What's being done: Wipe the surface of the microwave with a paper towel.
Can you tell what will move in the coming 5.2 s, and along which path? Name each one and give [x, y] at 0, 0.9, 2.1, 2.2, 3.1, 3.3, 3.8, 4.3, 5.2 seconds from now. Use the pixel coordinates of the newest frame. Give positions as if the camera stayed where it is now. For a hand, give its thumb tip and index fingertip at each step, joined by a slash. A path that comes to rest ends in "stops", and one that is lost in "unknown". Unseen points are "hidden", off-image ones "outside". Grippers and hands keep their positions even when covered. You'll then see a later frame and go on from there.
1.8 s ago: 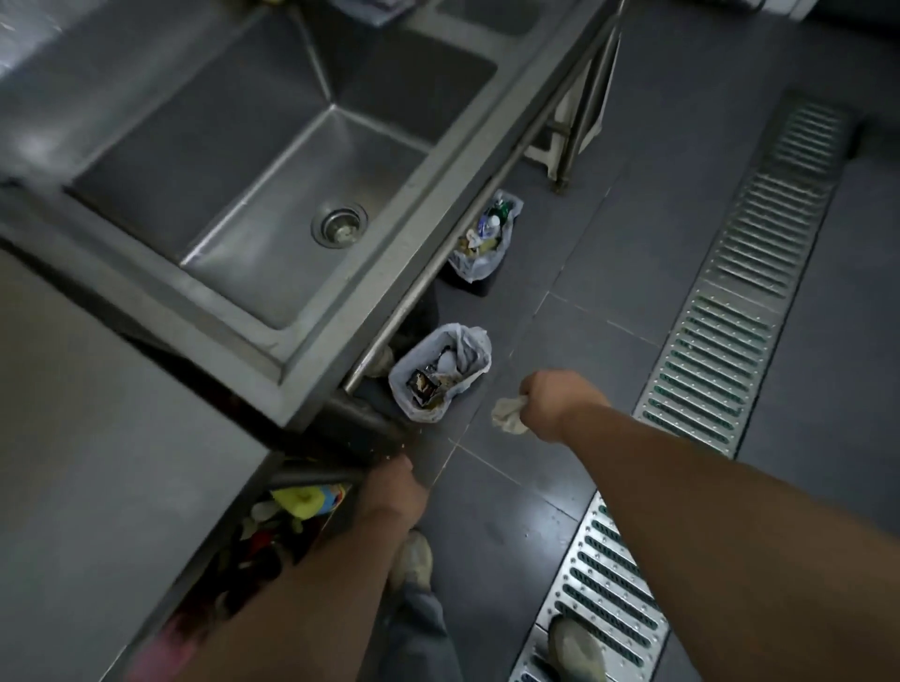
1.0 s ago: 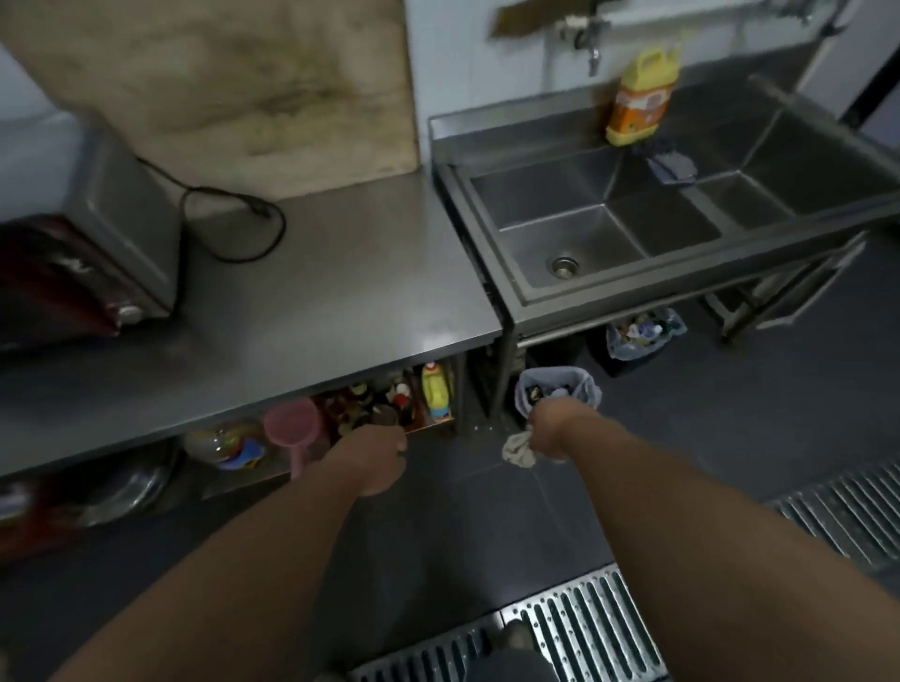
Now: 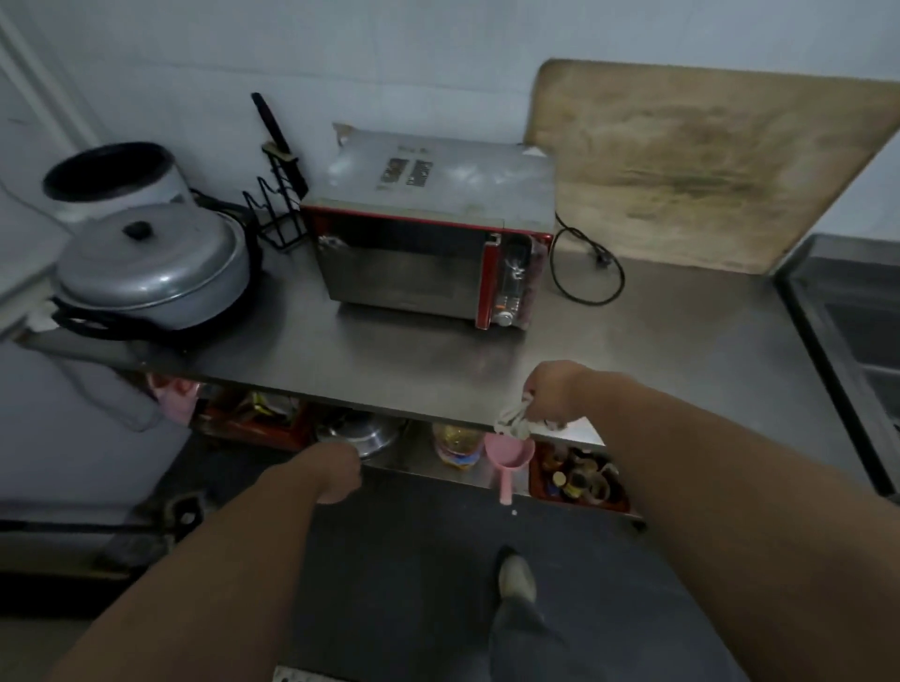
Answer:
white paper towel: [515, 419] [494, 199] [445, 186] [447, 180] [456, 183] [491, 156] [483, 172] [521, 146] [486, 173]
left hand: [354, 473]/[349, 472] [423, 185]/[415, 174] [429, 176]/[427, 157] [429, 175]/[427, 157] [424, 172]/[418, 151] stops
right hand: [530, 417]/[534, 412] [511, 189]/[505, 189] [431, 199]/[449, 182] [435, 186]/[451, 176] [451, 188]/[458, 181] [484, 157]/[497, 149] [470, 183]/[486, 170] [507, 149]/[521, 151] [474, 181]/[490, 166]

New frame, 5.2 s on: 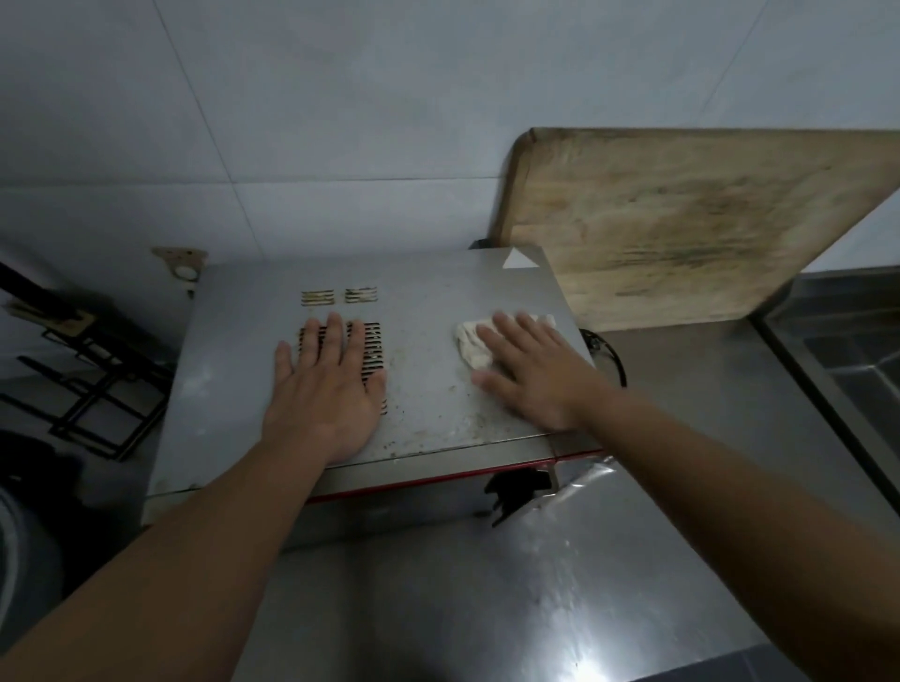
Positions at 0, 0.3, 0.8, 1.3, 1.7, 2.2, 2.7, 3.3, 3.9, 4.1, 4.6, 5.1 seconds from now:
white paper towel: [487, 340] [451, 301] [432, 421] [383, 313] [367, 447] [319, 324] [328, 326] [345, 307] [290, 402] [261, 334] [248, 301] [215, 413]
left hand: [379, 362]/[355, 315] [377, 363]/[354, 316] [373, 366]/[358, 317] [302, 395]/[305, 358] [297, 358]/[299, 311] [260, 364]/[258, 312] [368, 347]/[349, 311] [364, 321]/[348, 285] [308, 413]/[309, 368] [283, 342]/[272, 304] [275, 311]/[265, 276] [240, 434]/[232, 380]
right hand: [480, 369]/[483, 318] [431, 325]/[444, 286] [421, 465]/[422, 394] [367, 345]/[374, 300] [346, 519]/[356, 428] [281, 361]/[301, 312] [451, 322]/[458, 301] [445, 322]/[456, 297] [444, 325]/[456, 298] [445, 326]/[456, 297] [446, 325]/[456, 295] [438, 331]/[454, 297]

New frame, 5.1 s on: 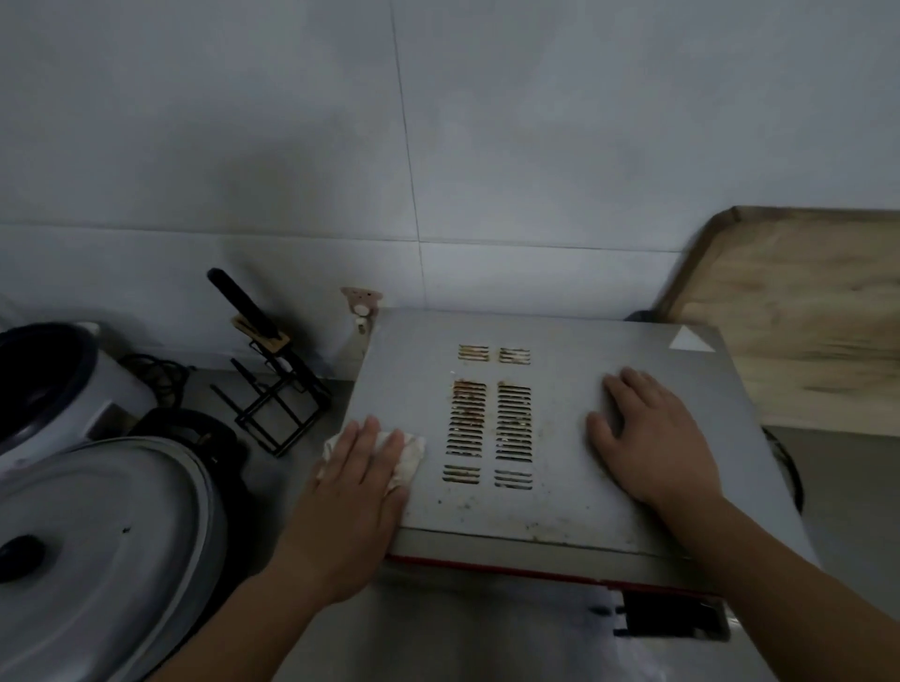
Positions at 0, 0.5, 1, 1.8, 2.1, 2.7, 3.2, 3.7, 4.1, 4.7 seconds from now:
white paper towel: [380, 456] [409, 304] [383, 438] [434, 346] [449, 320] [444, 482] [458, 335] [424, 482] [392, 498] [385, 412]
left hand: [400, 483]/[395, 425] [432, 313]/[419, 288] [412, 469]/[408, 415] [473, 362]/[456, 321] [489, 337]/[471, 303] [477, 521]/[475, 464] [497, 347]/[480, 314] [451, 518]/[458, 450] [422, 523]/[428, 457] [416, 433]/[407, 384]
right hand: [594, 411]/[612, 374] [595, 406]/[612, 368] [596, 409]/[613, 370] [598, 406]/[614, 367] [598, 406]/[613, 368] [598, 407]/[613, 370] [555, 394]/[569, 356] [512, 392]/[522, 357] stops

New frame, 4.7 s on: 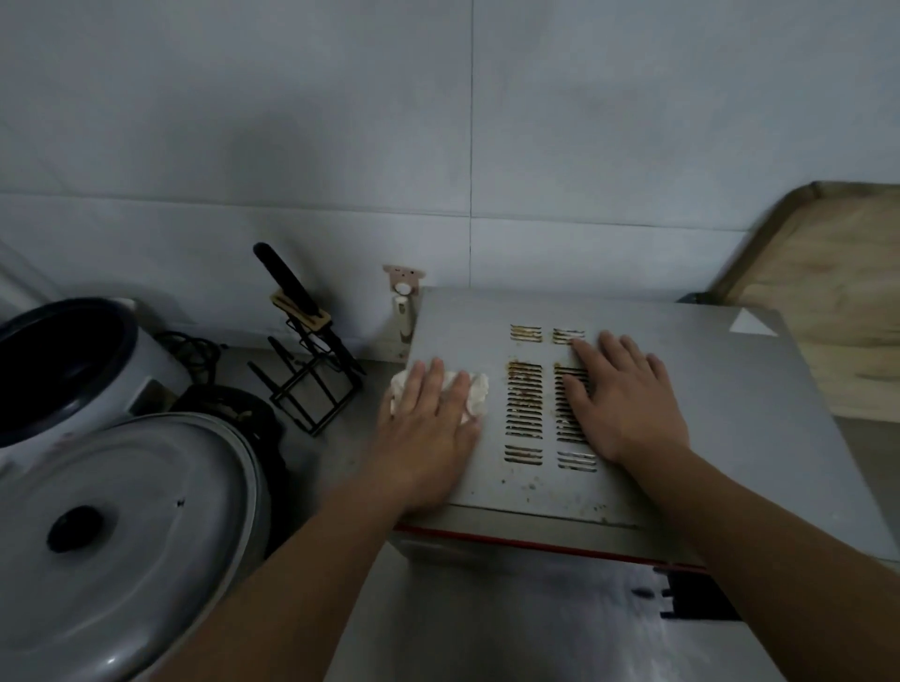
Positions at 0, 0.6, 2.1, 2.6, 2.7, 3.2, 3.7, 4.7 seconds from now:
white paper towel: [444, 391] [446, 408] [412, 416] [384, 407] [386, 394] [411, 311] [391, 392] [410, 339]
left hand: [478, 413]/[464, 363] [465, 418]/[458, 374] [410, 420]/[413, 409] [399, 409]/[409, 401] [402, 394]/[411, 382] [417, 300]/[447, 329] [397, 400]/[428, 421] [418, 332]/[448, 352]
right hand: [568, 371]/[580, 336] [568, 372]/[579, 337] [483, 365]/[500, 333] [455, 381]/[474, 345] stops

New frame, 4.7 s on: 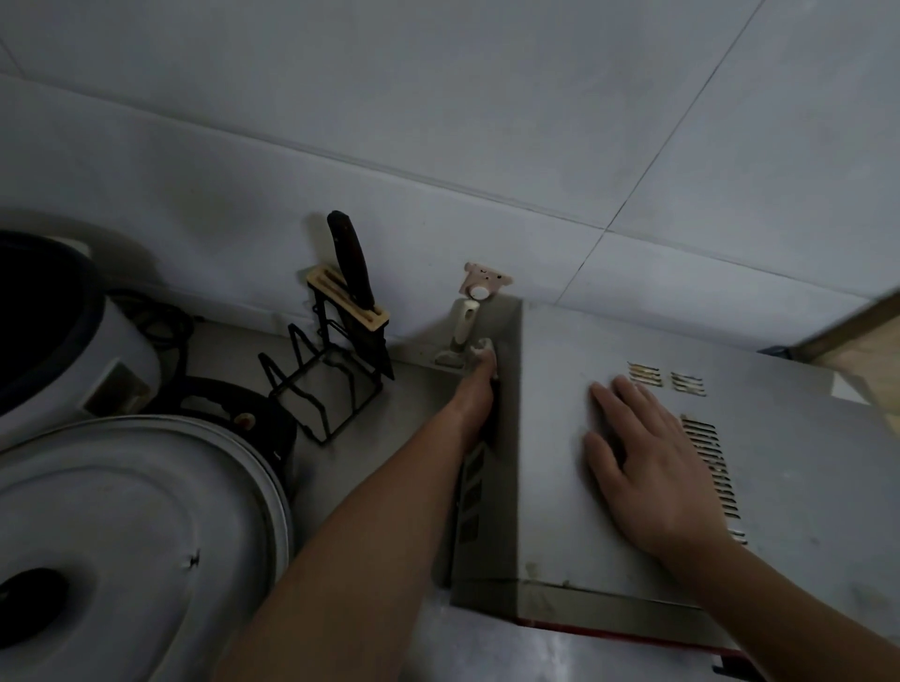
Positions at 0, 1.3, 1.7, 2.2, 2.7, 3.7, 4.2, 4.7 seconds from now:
white paper towel: [482, 353] [506, 318] [504, 478] [495, 459] [481, 362] [476, 387] [473, 360] [471, 384]
left hand: [499, 348]/[522, 373] [510, 332]/[517, 339] [514, 511]/[508, 469] [505, 478]/[496, 448] [490, 373]/[497, 381] [476, 407]/[478, 396] [481, 370]/[499, 386] [480, 392]/[500, 409]

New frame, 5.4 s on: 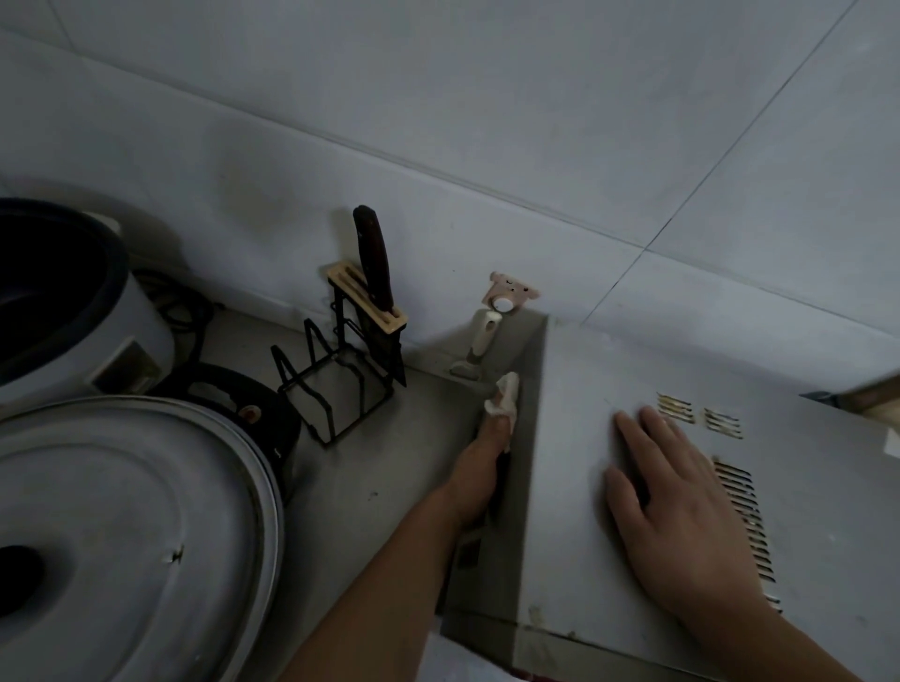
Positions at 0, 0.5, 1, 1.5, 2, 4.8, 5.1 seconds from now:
white paper towel: [503, 399] [483, 408] [497, 485] [477, 435] [472, 493] [456, 590] [523, 593]
left hand: [508, 418]/[516, 405] [489, 418]/[510, 440] [513, 516]/[503, 476] [481, 446]/[504, 457] [480, 514]/[512, 528] [435, 620]/[402, 621] outside/[527, 553]

